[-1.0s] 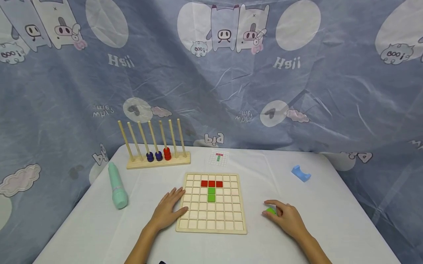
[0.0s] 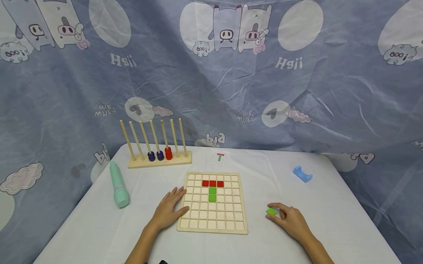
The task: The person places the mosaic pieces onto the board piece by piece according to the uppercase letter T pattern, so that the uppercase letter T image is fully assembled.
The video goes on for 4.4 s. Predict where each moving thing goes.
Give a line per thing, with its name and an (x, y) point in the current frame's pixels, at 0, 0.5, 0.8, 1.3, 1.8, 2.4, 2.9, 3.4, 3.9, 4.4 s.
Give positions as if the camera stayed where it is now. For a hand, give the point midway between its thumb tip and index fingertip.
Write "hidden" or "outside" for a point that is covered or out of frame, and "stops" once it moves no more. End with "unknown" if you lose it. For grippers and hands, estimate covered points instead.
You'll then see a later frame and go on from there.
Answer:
green square mosaic tile: (272, 212) (273, 213) (274, 214) (273, 214) (274, 213) (261, 204) (239, 199) (214, 200) (212, 205) (212, 205)
right hand: (272, 212) (276, 214) (279, 215) (279, 215) (279, 214) (266, 205) (243, 200) (218, 203) (216, 206) (216, 206)

